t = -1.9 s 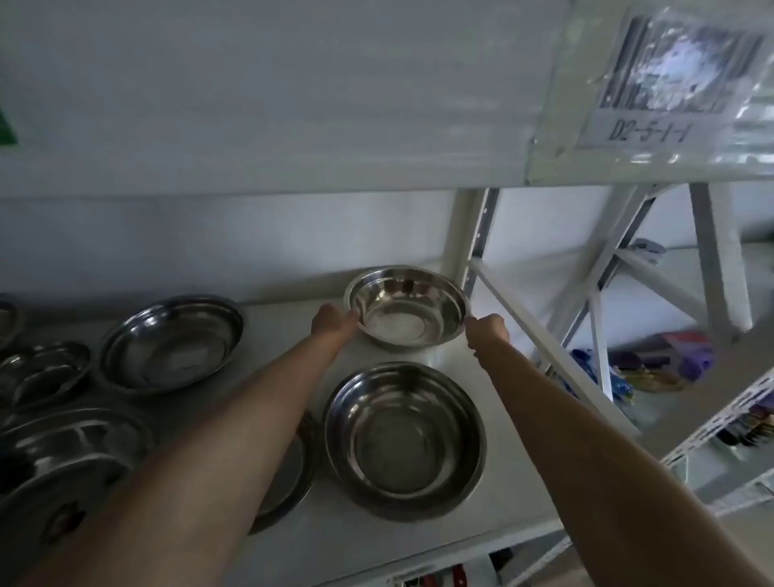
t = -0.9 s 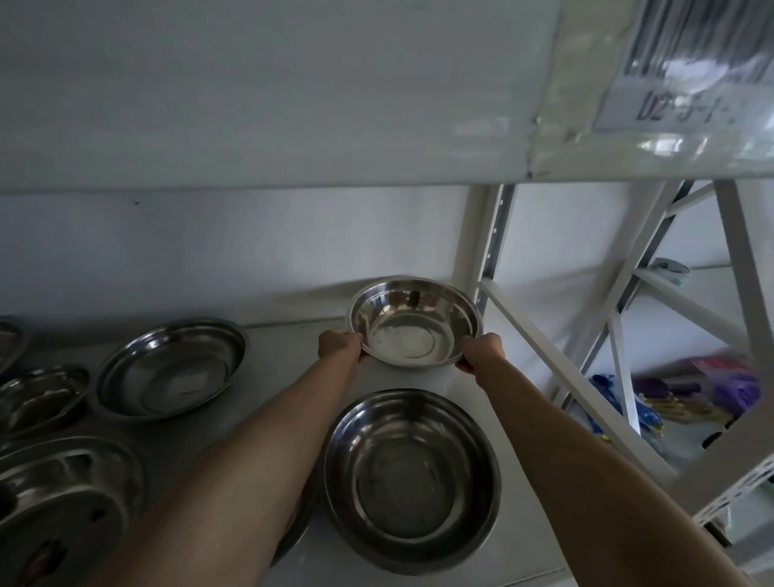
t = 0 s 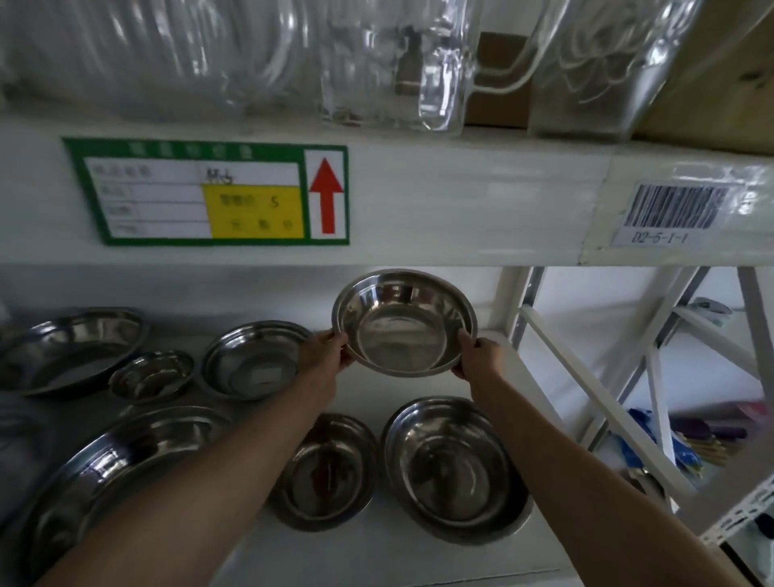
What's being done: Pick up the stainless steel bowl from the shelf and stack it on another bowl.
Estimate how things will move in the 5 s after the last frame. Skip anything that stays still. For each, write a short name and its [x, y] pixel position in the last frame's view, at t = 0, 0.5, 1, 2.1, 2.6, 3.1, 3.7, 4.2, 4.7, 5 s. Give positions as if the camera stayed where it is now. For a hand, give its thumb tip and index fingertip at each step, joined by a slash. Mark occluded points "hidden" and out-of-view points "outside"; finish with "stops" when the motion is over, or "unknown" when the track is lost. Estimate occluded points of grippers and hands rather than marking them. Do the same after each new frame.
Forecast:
deep stainless steel bowl: [404, 322] [332, 314] [243, 342] [156, 468] [170, 478] [175, 479] [192, 491] stops
left hand: [347, 337]/[350, 333] [261, 333]/[264, 331] [138, 375]/[141, 372] outside outside/[8, 549] [6, 582]/[3, 565] outside outside outside outside
right hand: [461, 331]/[453, 351] [397, 320]/[388, 345] [316, 345]/[307, 371] [220, 456]/[233, 468] [225, 479]/[238, 479] [229, 478]/[249, 470] [210, 435]/[225, 430] [106, 375]/[119, 378] [68, 378]/[84, 389] [72, 378]/[94, 389]

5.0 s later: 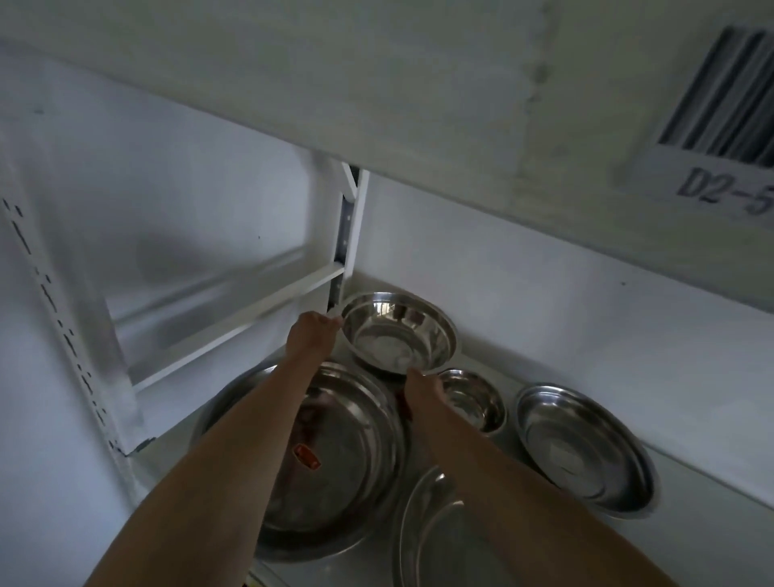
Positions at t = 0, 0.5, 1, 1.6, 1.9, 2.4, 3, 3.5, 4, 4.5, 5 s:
deep stainless steel bowl: [397, 333] [395, 332] [393, 322] [425, 308] [449, 324] [505, 374] [542, 516] outside outside outside outside
left hand: [339, 315]/[331, 333] [359, 323]/[338, 328] [354, 318]/[341, 328] [376, 308]/[367, 317] [393, 328]/[385, 338] [435, 380]/[423, 387] [452, 523]/[453, 562] outside outside outside outside

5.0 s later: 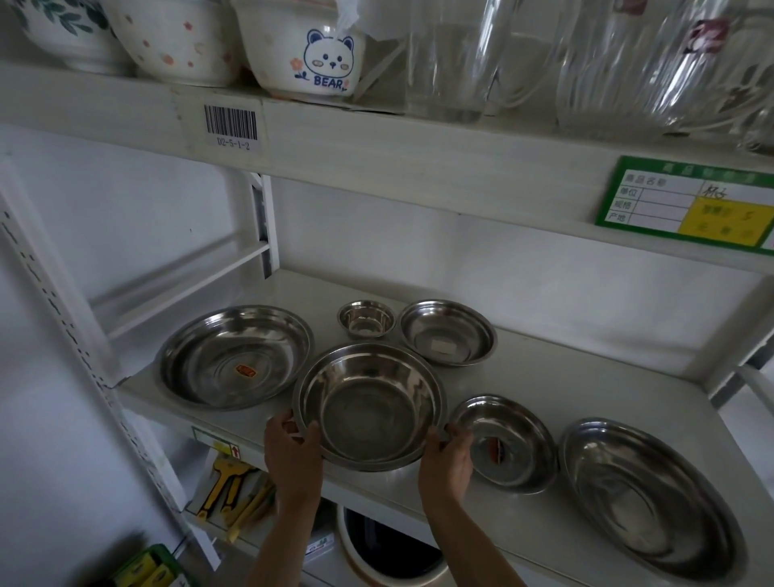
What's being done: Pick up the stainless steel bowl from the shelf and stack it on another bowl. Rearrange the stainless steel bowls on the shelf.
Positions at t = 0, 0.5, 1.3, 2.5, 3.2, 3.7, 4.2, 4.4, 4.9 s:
shallow steel bowl with white sticker: [446, 333] [446, 333] [446, 333] [446, 333] [444, 333] [445, 333] [453, 324] [460, 318] [496, 319]
left hand: [317, 420]/[296, 412] [315, 417]/[296, 413] [445, 400]/[449, 403] [421, 319]/[415, 323] [410, 325]/[392, 326] [412, 334]/[400, 338] [420, 326]/[404, 329] [425, 322]/[411, 326] [453, 321]/[448, 325]
right hand: [434, 429]/[449, 428] [432, 428]/[449, 427] [497, 399]/[482, 415] [502, 344]/[493, 364] [480, 349]/[480, 362] [471, 353]/[471, 361] [477, 349]/[477, 355] [487, 345]/[484, 349] [529, 351]/[521, 357]

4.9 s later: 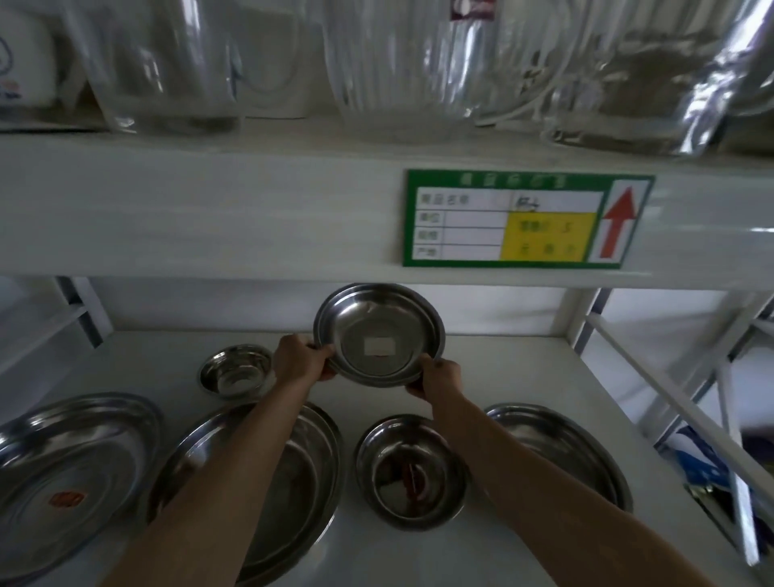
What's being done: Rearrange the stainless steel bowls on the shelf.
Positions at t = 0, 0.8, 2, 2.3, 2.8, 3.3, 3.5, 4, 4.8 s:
shallow steel bowl with white sticker: [379, 334] [509, 382] [558, 473] [558, 474] [556, 477] [551, 477] [552, 478] [550, 477] [557, 447]
left hand: [334, 350]/[329, 357] [454, 404]/[450, 420] [509, 482]/[493, 497] [512, 483]/[489, 496] [516, 498]/[490, 490] [507, 515]/[484, 490] [507, 517]/[482, 493] [501, 519]/[488, 506] [511, 493]/[503, 483]
right hand: [419, 359]/[413, 368] [567, 409]/[556, 433] [618, 501]/[622, 504] [615, 500]/[630, 498] [615, 496]/[628, 504] [598, 502]/[585, 522] [597, 504]/[583, 518] [597, 503]/[583, 521] [614, 492]/[599, 505]

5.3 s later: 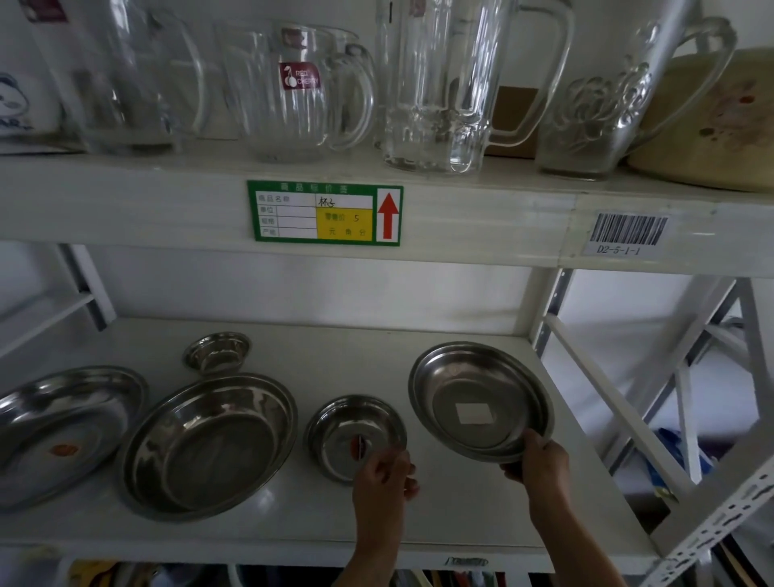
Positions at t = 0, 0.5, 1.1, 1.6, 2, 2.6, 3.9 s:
shallow steel bowl with white sticker: [480, 401] [475, 398] [463, 398] [475, 396] [492, 397] [534, 399] [545, 395]
small steel bowl with red sticker: [356, 438] [356, 438] [356, 438] [359, 438] [384, 438] [435, 445] [480, 457]
left hand: [404, 456]/[406, 454] [356, 466]/[355, 459] [325, 469]/[316, 465] [335, 470]/[336, 472] [359, 472]/[361, 473] [404, 468]/[408, 474] [434, 460]/[424, 463]
right hand: [526, 439]/[513, 447] [518, 437]/[505, 444] [506, 436]/[492, 445] [519, 434]/[506, 442] [535, 436]/[521, 444] [577, 441]/[568, 447] [592, 437]/[583, 443]

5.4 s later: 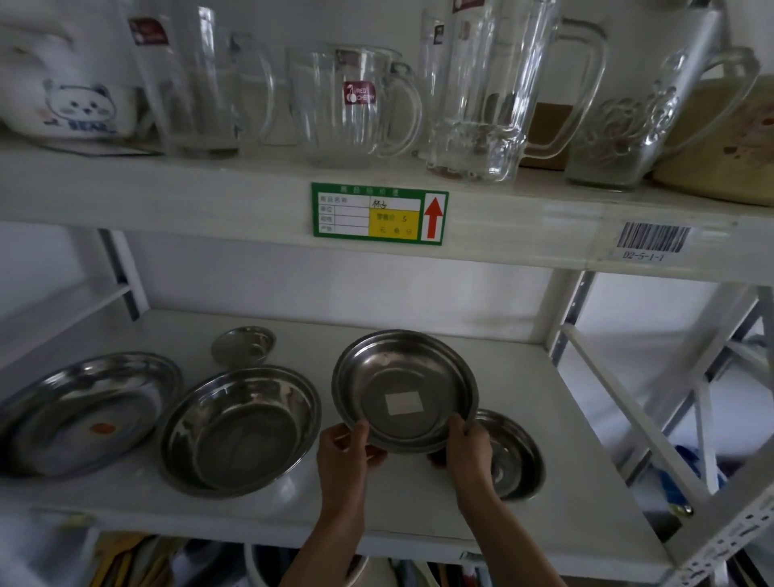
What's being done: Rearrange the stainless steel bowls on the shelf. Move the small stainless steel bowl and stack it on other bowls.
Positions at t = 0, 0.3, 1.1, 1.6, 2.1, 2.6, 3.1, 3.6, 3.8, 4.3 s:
shallow steel bowl with white sticker: [405, 391] [382, 413] [385, 438] [389, 443] [388, 440] [383, 447] stops
left hand: [366, 421]/[364, 425] [339, 442]/[339, 443] [347, 468]/[343, 474] [349, 478]/[350, 482] [345, 464]/[350, 474] [330, 453]/[339, 477] [319, 421]/[329, 434] [222, 413]/[230, 419] [197, 406]/[206, 409] [174, 388]/[183, 399]
right hand: [457, 417]/[442, 434] [432, 442]/[420, 459] [428, 470]/[419, 482] [430, 471]/[429, 484] [428, 460]/[430, 480] [451, 468]/[441, 504] [402, 400]/[396, 422] [318, 361]/[316, 378] [296, 347]/[295, 360] [266, 343]/[275, 353]

